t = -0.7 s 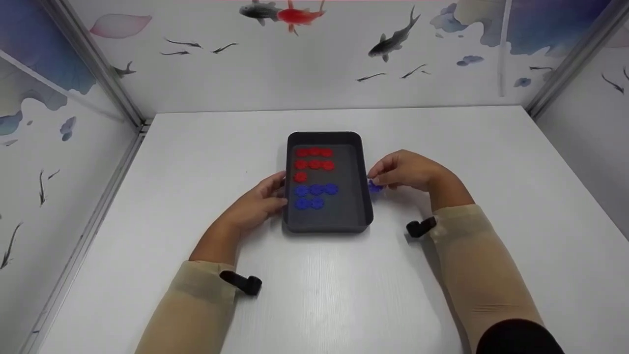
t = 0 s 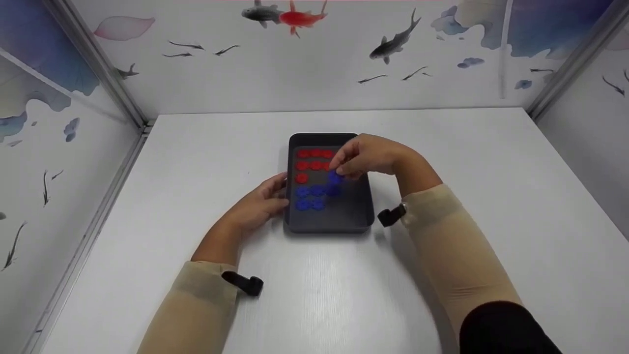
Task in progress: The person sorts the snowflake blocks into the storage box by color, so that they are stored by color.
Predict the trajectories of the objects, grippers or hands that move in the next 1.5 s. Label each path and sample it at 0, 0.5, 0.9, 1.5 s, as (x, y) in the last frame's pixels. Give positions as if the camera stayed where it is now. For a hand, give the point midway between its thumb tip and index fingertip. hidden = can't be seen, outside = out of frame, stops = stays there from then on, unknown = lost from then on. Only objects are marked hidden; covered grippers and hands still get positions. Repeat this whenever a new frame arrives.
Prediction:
blue snowflake block: (335, 178) (334, 196) (333, 200) (334, 203)
right hand: (340, 174) (338, 189) (340, 192) (340, 182)

